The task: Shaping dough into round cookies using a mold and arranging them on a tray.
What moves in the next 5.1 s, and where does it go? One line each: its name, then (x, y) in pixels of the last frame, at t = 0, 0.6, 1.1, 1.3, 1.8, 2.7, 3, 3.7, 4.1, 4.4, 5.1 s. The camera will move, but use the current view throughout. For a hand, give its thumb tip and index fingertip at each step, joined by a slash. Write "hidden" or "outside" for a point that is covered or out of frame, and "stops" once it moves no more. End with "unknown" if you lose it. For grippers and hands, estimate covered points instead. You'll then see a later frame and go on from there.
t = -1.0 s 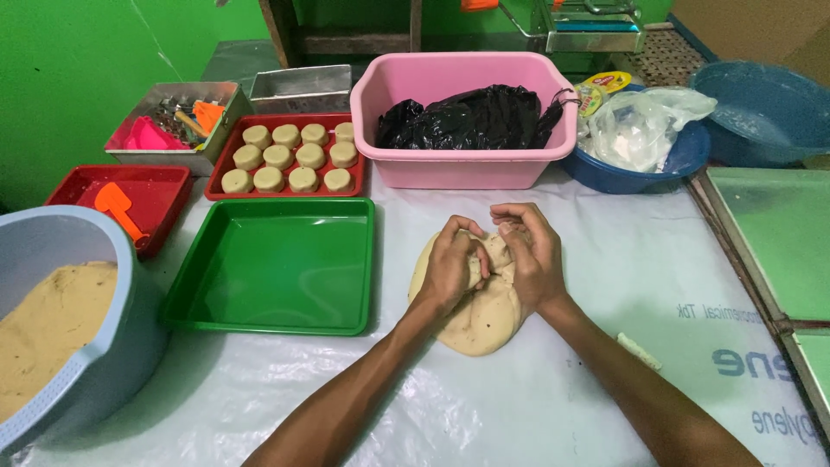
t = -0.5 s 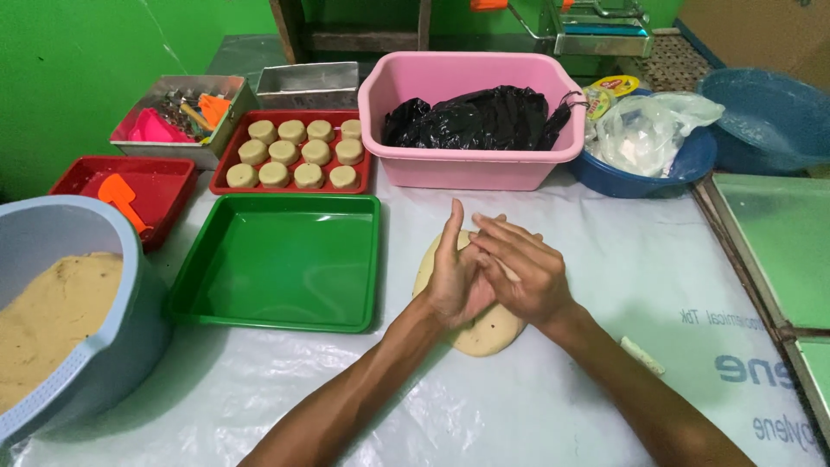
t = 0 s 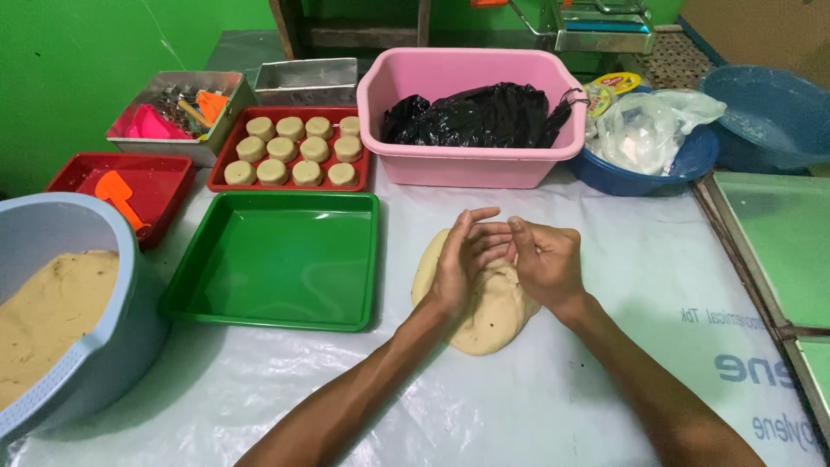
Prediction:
small piece of dough: hidden (489, 241) (479, 243) (470, 246) (481, 252) (475, 245) (476, 244) (481, 246) (477, 247) (477, 246) (476, 238)
left hand: (464, 212)/(499, 207) (484, 223)/(494, 208) (512, 232)/(517, 248) (504, 222)/(492, 273) (496, 254)/(491, 245) (474, 236)/(494, 235) (473, 239)/(489, 233) (469, 239)/(483, 232) (471, 238)/(489, 232) (472, 236)/(485, 230) (503, 242)/(477, 217)
right hand: (513, 218)/(513, 268) (495, 246)/(475, 223) (510, 254)/(499, 187) (515, 237)/(497, 204) (481, 257)/(483, 249) (506, 233)/(507, 213) (504, 236)/(503, 231) (497, 249)/(498, 248) (493, 250)/(491, 240) (495, 247)/(487, 243) (524, 217)/(511, 202)

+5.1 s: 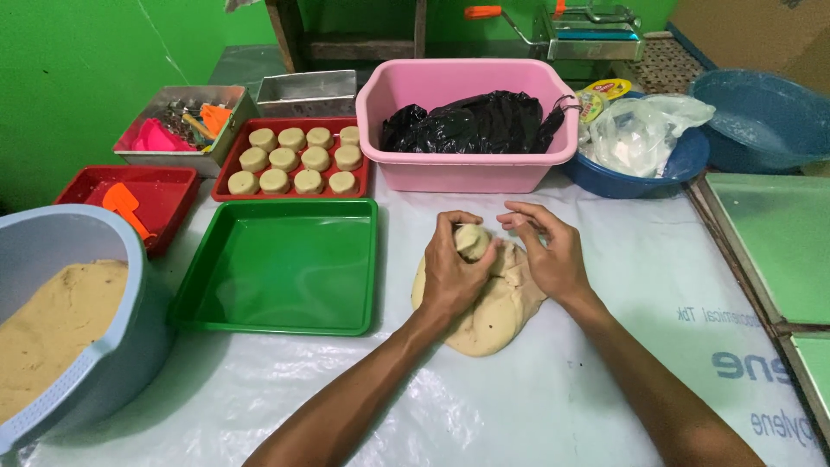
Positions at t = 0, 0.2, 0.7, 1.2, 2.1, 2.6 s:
small piece of dough: (472, 241) (467, 242) (474, 251) (477, 239) (494, 243) hidden
left hand: (499, 245)/(473, 221) (488, 236)/(483, 217) (472, 220)/(488, 257) (497, 232)/(502, 227) (496, 241)/(513, 229) (474, 223)/(516, 231)
right hand: (519, 220)/(506, 205) (520, 220)/(506, 207) (515, 222)/(499, 217) (512, 222)/(496, 209) (490, 248)/(486, 213) (530, 224)/(524, 234)

